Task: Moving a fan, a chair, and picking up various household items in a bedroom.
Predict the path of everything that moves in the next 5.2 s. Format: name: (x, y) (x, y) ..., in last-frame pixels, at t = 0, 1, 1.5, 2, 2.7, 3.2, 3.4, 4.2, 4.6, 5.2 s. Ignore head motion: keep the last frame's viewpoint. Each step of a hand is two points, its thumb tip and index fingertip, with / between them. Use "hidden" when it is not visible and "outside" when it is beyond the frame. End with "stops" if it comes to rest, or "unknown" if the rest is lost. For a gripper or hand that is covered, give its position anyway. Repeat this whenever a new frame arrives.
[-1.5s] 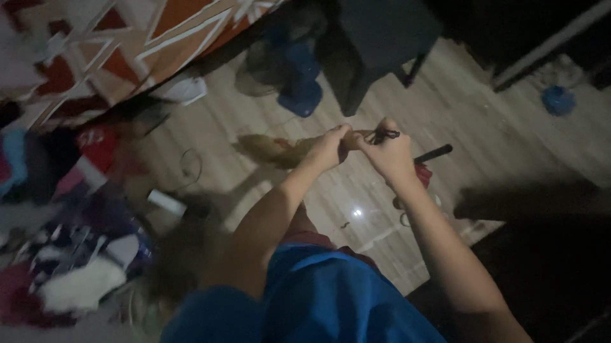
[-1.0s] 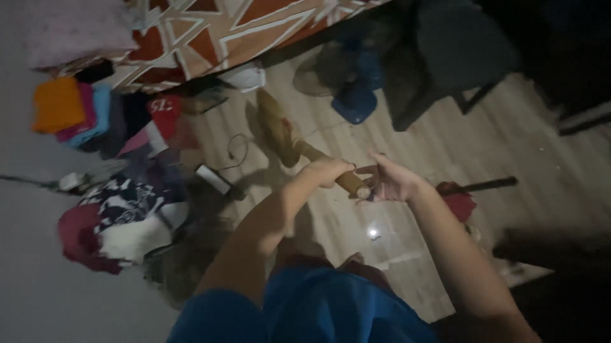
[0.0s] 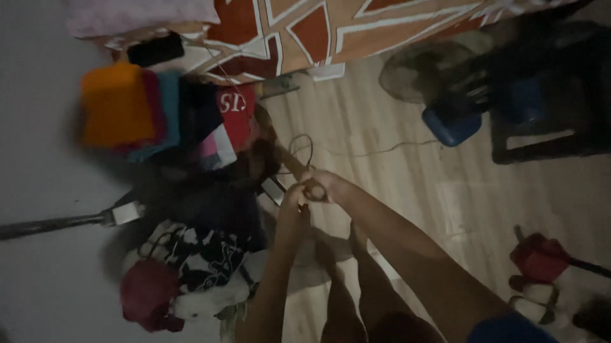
brown grass broom: (281, 154) (468, 59) (480, 102) (518, 147) (501, 183) (538, 176) (518, 206) (608, 201) outside outside
left hand: (303, 202)/(306, 183) (435, 127)/(438, 107) (458, 133)/(463, 117) (477, 149)/(489, 135) (496, 162)/(511, 149) (511, 185)/(529, 175) (509, 194)/(525, 185) (547, 196)/(575, 188) outside outside
right hand: (301, 177)/(301, 177) (483, 96)/(476, 97) (487, 138)/(477, 136) (534, 189)/(520, 193) (507, 209)/(497, 204) (521, 209)/(505, 208) (506, 231)/(497, 229) (606, 246)/(579, 239) outside outside

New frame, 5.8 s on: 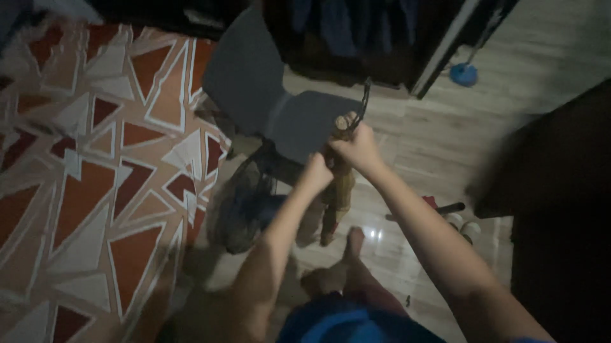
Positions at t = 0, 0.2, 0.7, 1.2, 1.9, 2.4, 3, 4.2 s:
brown grass broom: (342, 176) (337, 172) (315, 140) (333, 107) (375, 120) (417, 151) (422, 140) (276, 37)
dark gray plastic chair: (291, 119) (291, 119) (291, 119) (287, 139) (338, 122) (388, 127) (403, 120) (358, 39)
left hand: (341, 164)/(336, 147) (304, 143)/(299, 121) (244, 93)/(236, 77) (235, 103)/(209, 85) (304, 79)/(294, 59) (369, 73)/(369, 51) (389, 90)/(404, 64) (297, 45)/(283, 29)
right hand: (331, 139)/(341, 128) (319, 133)/(325, 122) (275, 100)/(283, 99) (265, 94)/(268, 73) (352, 72)/(367, 57) (409, 84)/(420, 78) (422, 77)/(446, 65) outside

